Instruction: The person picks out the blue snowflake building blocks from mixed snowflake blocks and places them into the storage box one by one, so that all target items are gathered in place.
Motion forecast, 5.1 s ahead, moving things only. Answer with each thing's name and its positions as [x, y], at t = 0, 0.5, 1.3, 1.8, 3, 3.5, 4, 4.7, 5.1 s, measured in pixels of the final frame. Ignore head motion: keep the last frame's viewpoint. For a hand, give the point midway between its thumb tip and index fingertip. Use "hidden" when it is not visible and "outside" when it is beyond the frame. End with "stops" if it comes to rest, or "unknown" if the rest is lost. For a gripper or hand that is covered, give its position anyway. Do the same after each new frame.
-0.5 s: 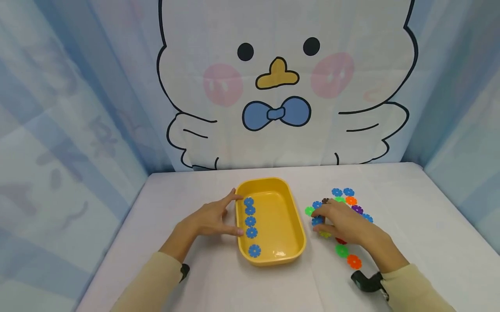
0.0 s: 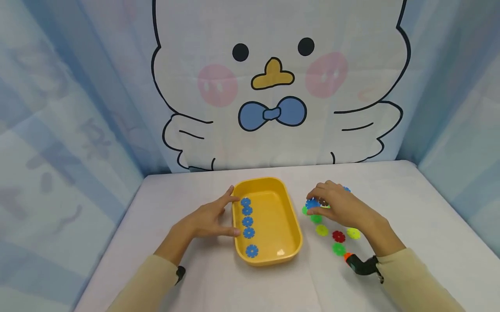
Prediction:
blue snowflake block: [312, 205] [301, 200] [283, 189] [270, 185] [254, 191] [252, 193] [256, 199] stops
right hand: [309, 208] [298, 204] [280, 193] [267, 187] [251, 193] [249, 194] [253, 197] stops

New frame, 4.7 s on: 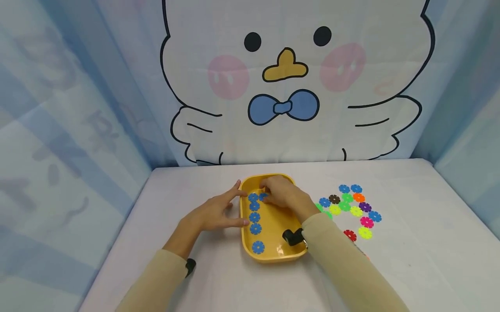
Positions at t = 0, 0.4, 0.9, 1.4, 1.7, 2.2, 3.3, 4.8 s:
right hand: [263, 193] [264, 193] [273, 187] [287, 190] [300, 187] [316, 193] [322, 201] [325, 204]

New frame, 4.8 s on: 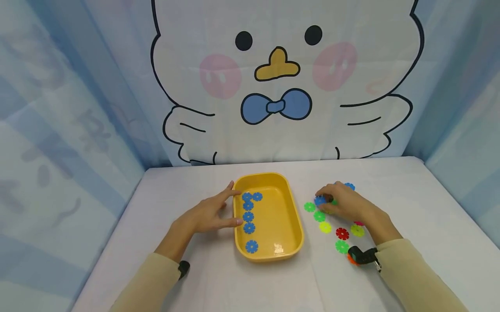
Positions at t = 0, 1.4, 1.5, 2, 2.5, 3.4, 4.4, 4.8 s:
blue snowflake block: [320, 201] [287, 186] [284, 185] [268, 185] [260, 187] [255, 198] [259, 205] [259, 206]
right hand: [318, 202] [286, 190] [283, 190] [267, 188] [258, 190] [253, 199] [258, 206] [257, 207]

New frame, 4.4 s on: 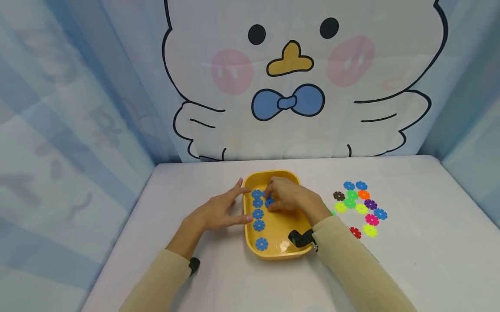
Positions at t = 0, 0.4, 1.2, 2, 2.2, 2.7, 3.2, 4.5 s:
right hand: [268, 204] [267, 205] [277, 193] [316, 176] [324, 176] [339, 176] [345, 179] [344, 183]

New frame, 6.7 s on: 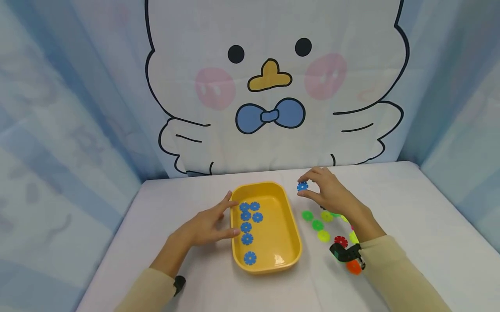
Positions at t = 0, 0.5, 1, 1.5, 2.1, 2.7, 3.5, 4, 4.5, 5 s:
blue snowflake block: [302, 186] [288, 191] [274, 197] [262, 205] [259, 212] [258, 223] stops
right hand: [300, 189] [285, 194] [271, 199] [259, 208] [256, 214] [254, 226] [254, 226] [256, 218] [276, 201] [295, 200]

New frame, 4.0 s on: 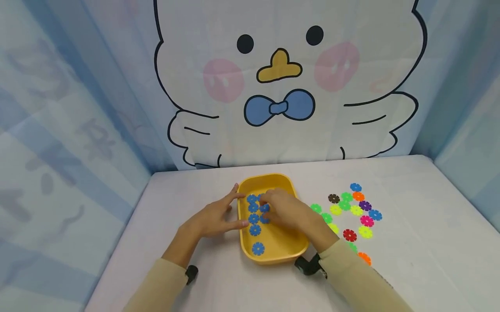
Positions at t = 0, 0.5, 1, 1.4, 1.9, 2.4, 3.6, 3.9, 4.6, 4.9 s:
right hand: [264, 211] [285, 194] [304, 194] [316, 191] [330, 188] [338, 185] [349, 182] [353, 182] stops

